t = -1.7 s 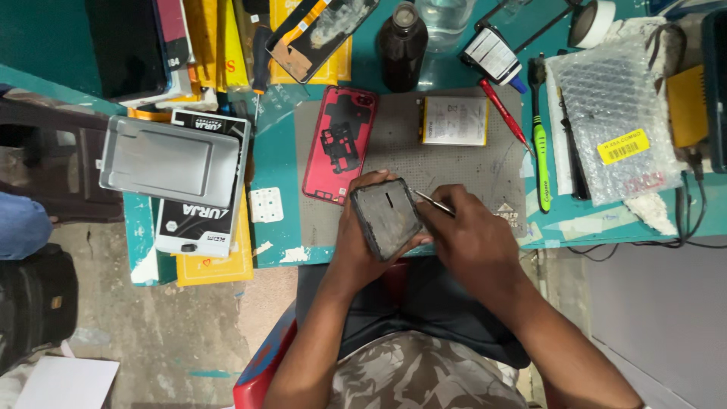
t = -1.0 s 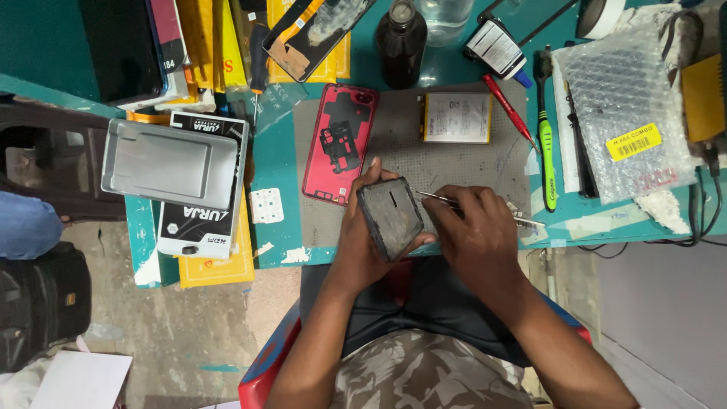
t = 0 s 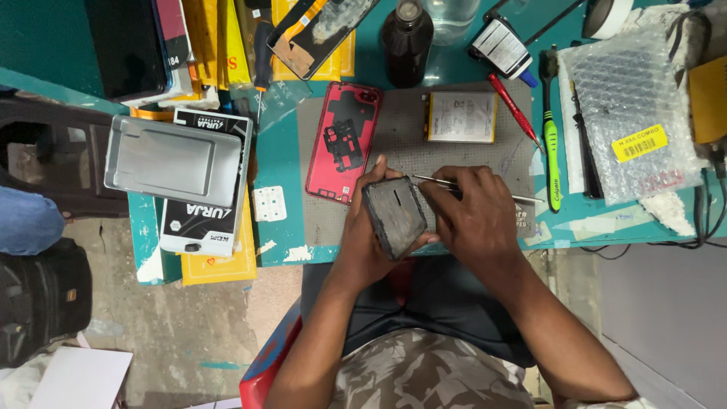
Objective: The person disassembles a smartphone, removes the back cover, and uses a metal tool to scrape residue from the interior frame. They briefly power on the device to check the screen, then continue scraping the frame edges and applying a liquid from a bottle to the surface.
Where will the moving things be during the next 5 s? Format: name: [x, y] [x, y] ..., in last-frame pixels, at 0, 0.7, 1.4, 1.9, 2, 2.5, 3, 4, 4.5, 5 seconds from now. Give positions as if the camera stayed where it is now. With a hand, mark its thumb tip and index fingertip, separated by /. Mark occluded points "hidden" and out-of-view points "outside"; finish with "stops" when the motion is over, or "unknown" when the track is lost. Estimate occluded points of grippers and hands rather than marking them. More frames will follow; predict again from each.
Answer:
grey smartphone frame with black edges: [395, 217] [394, 215] [392, 220] [393, 220] [392, 220] [393, 220] [392, 221] [375, 268] [404, 310] [376, 302]
metal tweezers: [475, 189] [479, 192] [493, 225] [492, 231] [488, 226] [486, 224] [484, 225] [498, 226] [499, 252] [526, 255]
left hand: [437, 241]/[380, 158] [436, 239]/[380, 157] [437, 243]/[389, 173] [436, 241]/[395, 177] [438, 243]/[393, 176] [437, 242]/[390, 175] [435, 241]/[394, 180] [445, 286]/[404, 216] [432, 298]/[401, 253] [467, 337]/[428, 241]
right hand: [437, 207]/[425, 181] [440, 203]/[425, 187] [459, 246]/[443, 220] [455, 244]/[438, 216] [453, 242]/[436, 211] [448, 238]/[432, 208] [450, 239]/[435, 211] [463, 224]/[498, 186] [455, 247]/[492, 221] [487, 257]/[523, 241]

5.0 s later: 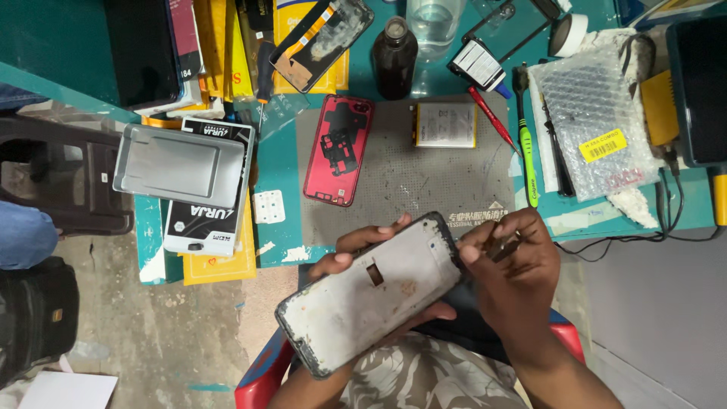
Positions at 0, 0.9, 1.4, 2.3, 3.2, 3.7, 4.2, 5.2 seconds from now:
grey smartphone frame with black edges: [370, 293] [402, 314] [379, 308] [384, 236] [382, 232] stops
metal tweezers: [503, 245] [509, 252] [525, 242] [507, 219] [450, 231] hidden hidden hidden
left hand: [455, 323]/[417, 234] [436, 323]/[409, 277] [464, 315]/[372, 270] [429, 242]/[378, 205] [426, 239]/[374, 199] stops
right hand: [470, 249]/[500, 234] [465, 242]/[472, 235] [497, 227]/[497, 231] [467, 205]/[473, 196] [454, 247]/[441, 225] [451, 251]/[435, 222] [447, 245]/[433, 214] [433, 226]/[419, 199]

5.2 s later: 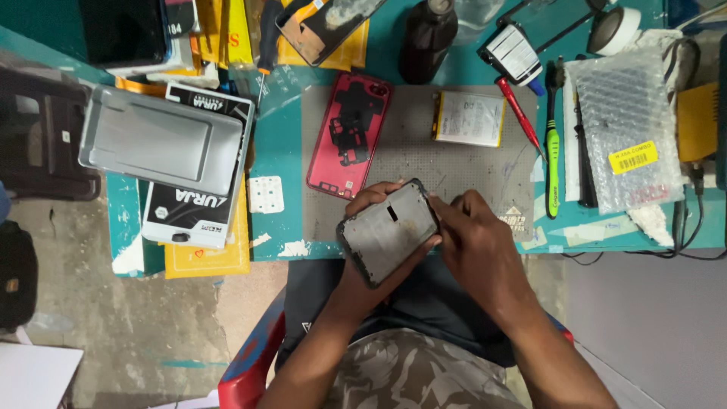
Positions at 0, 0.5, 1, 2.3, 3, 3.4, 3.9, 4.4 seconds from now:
grey smartphone frame with black edges: [387, 232] [386, 234] [389, 234] [387, 235] [384, 233] [388, 232] [388, 231] [370, 293]
left hand: [434, 243]/[384, 196] [434, 243]/[381, 196] [435, 245]/[387, 198] [436, 244]/[389, 197] [433, 241]/[383, 194] [434, 241]/[381, 195] [432, 242]/[386, 196] [438, 291]/[406, 236]
right hand: [442, 227]/[430, 197] [442, 226]/[433, 200] [443, 227]/[432, 198] [444, 225]/[430, 198] [445, 227]/[434, 201] [442, 222]/[429, 196] [446, 226]/[436, 202] [469, 193]/[477, 182]

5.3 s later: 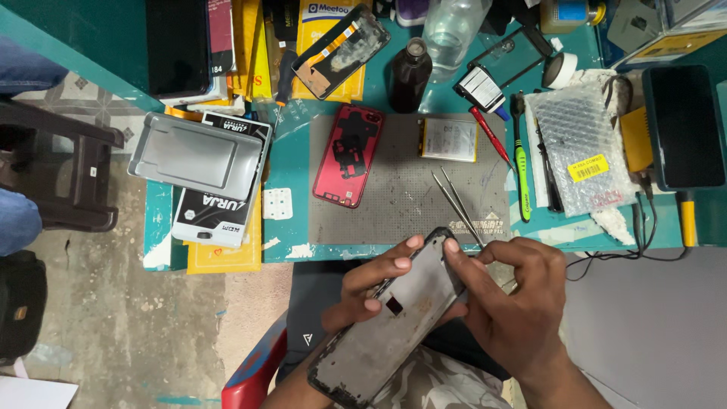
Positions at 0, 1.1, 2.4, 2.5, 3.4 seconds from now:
grey smartphone frame with black edges: [392, 318] [380, 298] [381, 294] [381, 295] [384, 289]
left hand: [461, 301]/[385, 294] [453, 296]/[416, 234] [459, 292]/[412, 220] [457, 296]/[407, 231] [458, 292]/[403, 229]
right hand: [463, 280]/[450, 250] [493, 254]/[503, 242] [509, 257]/[528, 239] [503, 253]/[523, 251] [489, 245]/[496, 233]

